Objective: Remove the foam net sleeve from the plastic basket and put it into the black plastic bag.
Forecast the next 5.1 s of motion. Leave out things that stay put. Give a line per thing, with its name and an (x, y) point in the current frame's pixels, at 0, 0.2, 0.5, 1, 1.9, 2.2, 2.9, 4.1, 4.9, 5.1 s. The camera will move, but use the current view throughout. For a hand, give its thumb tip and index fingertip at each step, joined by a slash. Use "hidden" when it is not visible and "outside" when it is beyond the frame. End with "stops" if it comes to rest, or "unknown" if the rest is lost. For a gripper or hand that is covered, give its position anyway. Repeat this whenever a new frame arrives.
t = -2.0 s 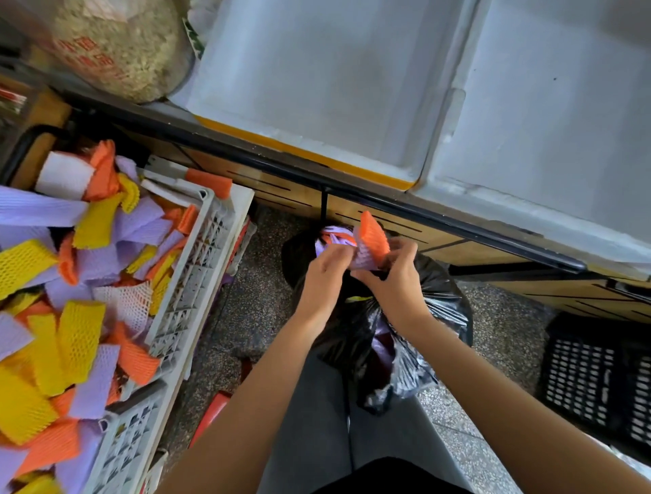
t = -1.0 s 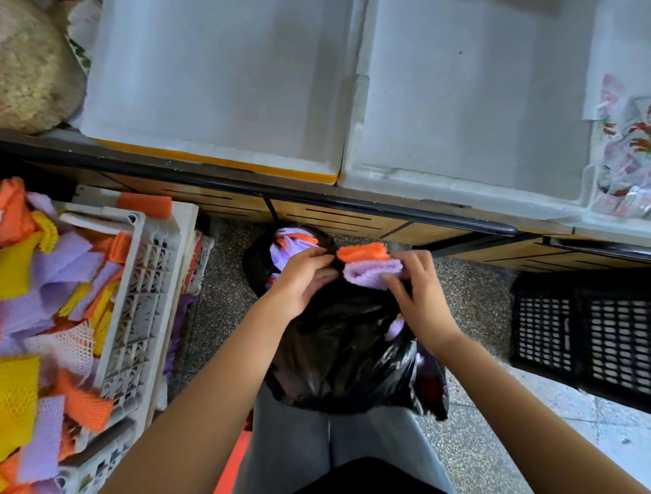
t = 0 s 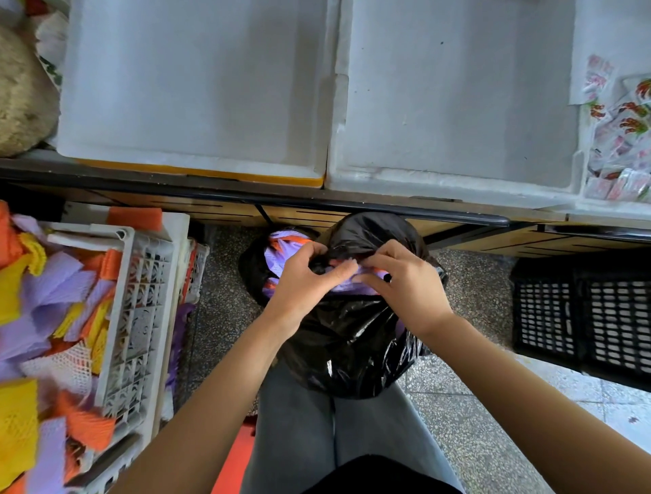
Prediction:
knotted black plastic bag of sleeves: (356, 316) (360, 316) (347, 304) (370, 284) (379, 276) (376, 271) stops
black plastic bag stuffed with sleeves: (275, 260) (275, 260) (275, 260) (275, 260) (275, 260) (275, 260) (286, 276) (278, 305) (284, 265) (285, 284)
left hand: (357, 266)/(339, 263) (337, 272)/(330, 274) (326, 279)/(322, 276) (328, 283)/(331, 278) (326, 285)/(317, 266) (307, 284)/(302, 285) (287, 277)/(290, 282) (242, 299)/(250, 302) (243, 293)/(245, 290) (243, 289)/(247, 286)
right hand: (356, 274)/(360, 267) (348, 272)/(362, 244) (348, 279)/(363, 253) (375, 323)/(369, 304) (386, 281)/(382, 282) (341, 278)/(333, 268) (296, 276)/(292, 271) (284, 285)/(286, 287) (277, 286)/(280, 289) (282, 285)/(280, 291)

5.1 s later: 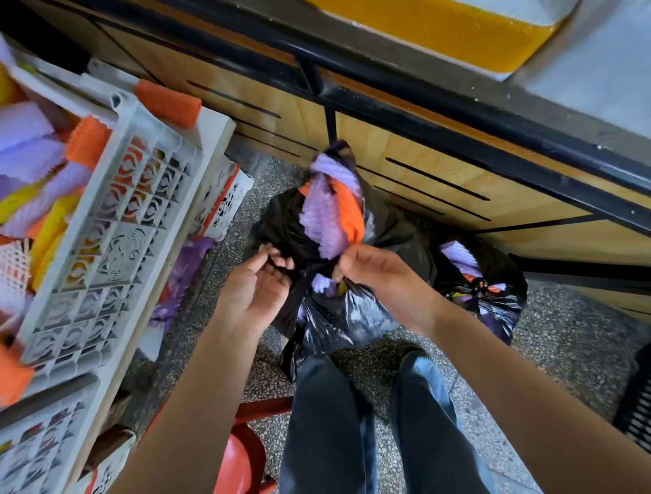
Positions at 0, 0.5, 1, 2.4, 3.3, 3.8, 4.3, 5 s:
black plastic bag stuffed with sleeves: (331, 260) (327, 302) (333, 295) (288, 267) stops
left hand: (268, 246)/(274, 245) (329, 285)/(339, 285) (326, 303)/(336, 304) (94, 273)/(90, 258) outside outside outside outside
right hand: (332, 266)/(327, 275) (340, 290)/(321, 273) (331, 302)/(319, 299) (206, 225)/(190, 212) outside outside outside outside

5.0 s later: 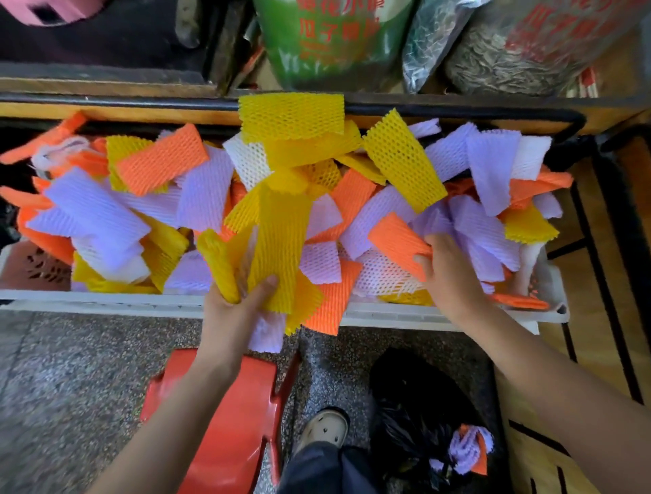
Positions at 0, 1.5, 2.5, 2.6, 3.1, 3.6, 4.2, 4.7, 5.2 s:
bunch of yellow and purple foam sleeves: (262, 270) (150, 393) outside outside outside outside outside outside outside
orange and purple foam sleeves: (402, 244) (278, 262) outside outside outside outside outside outside outside
left hand: (270, 280)/(256, 244) (163, 401)/(133, 375) outside outside outside outside outside outside outside
right hand: (422, 259)/(429, 247) (301, 260)/(309, 235) outside outside outside outside outside outside outside

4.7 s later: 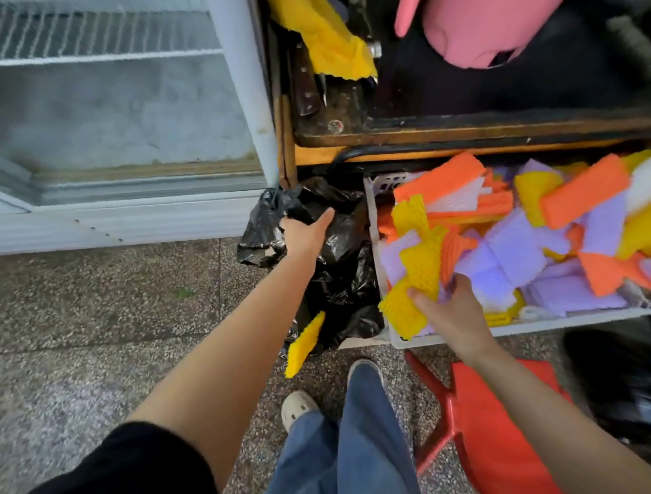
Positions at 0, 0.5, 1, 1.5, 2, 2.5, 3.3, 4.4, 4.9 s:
crumpled black plastic bag: (300, 224) (300, 246) (273, 280) (207, 334) (60, 378) (146, 412) (175, 420) stops
bunch of yellow and purple foam sleeves: (419, 267) (406, 257) (358, 258) (272, 261) (153, 347) (150, 326) (213, 379) (214, 351) (194, 332)
orange and purple foam sleeves: (453, 255) (397, 246) (334, 237) (272, 228) (143, 315) (138, 298) (199, 362) (208, 338) (187, 322)
left hand: (330, 210)/(297, 222) (387, 253)/(385, 268) (285, 300)/(269, 261) (152, 347)/(164, 349) (90, 376)/(137, 358) (110, 435)/(116, 433) (208, 462)/(178, 473) (215, 391)/(178, 387) (218, 404)/(196, 385)
right hand: (411, 288)/(437, 279) (380, 279)/(407, 259) (344, 281)/(361, 275) (253, 292)/(278, 266) (129, 387)/(144, 364) (145, 352)/(159, 338) (213, 397)/(220, 376) (219, 366)/(220, 346) (202, 345)/(204, 325)

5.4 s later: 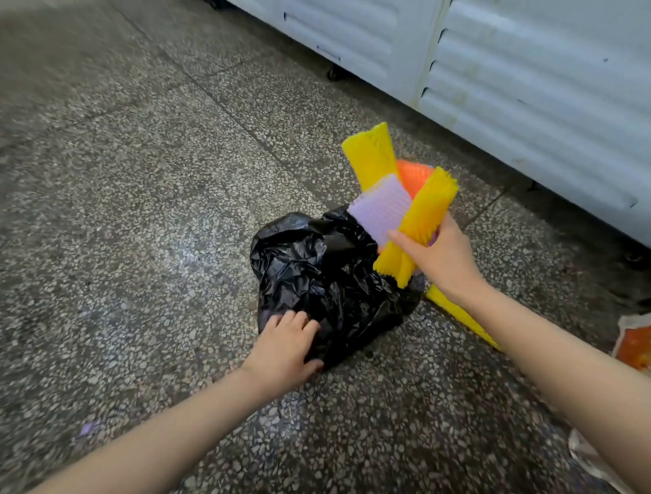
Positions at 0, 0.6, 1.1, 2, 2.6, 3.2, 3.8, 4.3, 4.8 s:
crumpled black plastic bag: (331, 280) (348, 303) (239, 288) (264, 247) (270, 242) (242, 235) outside hidden hidden
bunch of yellow and purple foam sleeves: (399, 204) (404, 288) (314, 312) (290, 269) (290, 269) (290, 269) (279, 207) hidden hidden
orange and purple foam sleeves: (414, 175) (394, 271) (370, 270) (319, 266) (319, 266) (319, 266) (322, 190) hidden hidden
yellow foam net sleeve: (460, 314) (460, 314) (460, 314) (455, 283) (281, 278) (239, 279) (213, 137) hidden hidden
left hand: (329, 352)/(322, 314) (269, 261)/(280, 279) (222, 237)/(239, 236) (257, 273)/(267, 276) (246, 256)/(257, 263) (212, 248)/(224, 258) (217, 141)/(217, 152) unknown
right hand: (390, 231)/(410, 215) (427, 304)/(430, 262) (329, 312)/(324, 283) (464, 295)/(474, 271) (308, 270)/(295, 258) (314, 248)/(326, 230) (362, 82)/(358, 95) unknown

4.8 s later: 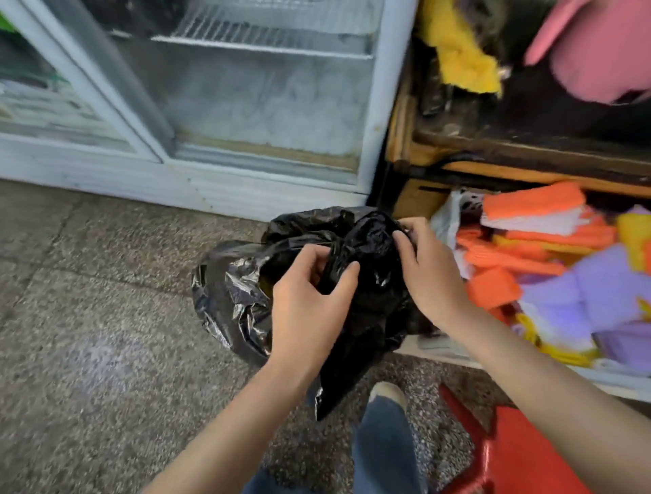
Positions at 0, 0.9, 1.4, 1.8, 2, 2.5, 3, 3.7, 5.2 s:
crumpled black plastic bag: (315, 290) (404, 239) (404, 244) (408, 252) (395, 254) (378, 250) (383, 229) (402, 237) (463, 367)
bunch of orange and yellow foam sleeves: (529, 229) (529, 229) (539, 220) (556, 187) (497, 191) (428, 290) (373, 259) (442, 259) (507, 407)
purple foam net sleeve: hidden hidden hidden (600, 404) (421, 393) stops
bunch of purple foam sleeves: hidden hidden hidden hidden (620, 273) (620, 273) (620, 273) (581, 310) (546, 347)
left hand: (355, 261)/(343, 265) (480, 235)/(464, 227) (462, 225)/(458, 230) (420, 203)/(419, 207) (394, 201)/(394, 202) (344, 220)/(349, 209) (355, 247)/(371, 238) (419, 247)/(434, 244) (440, 394)/(461, 394)
right hand: (393, 230)/(393, 223) (533, 260)/(535, 208) (567, 243)/(570, 213) (582, 208)/(600, 187) (533, 209)/(545, 188) (437, 283)/(425, 255) (393, 238)/(396, 239) (527, 344)/(540, 280) (408, 275)/(408, 282)

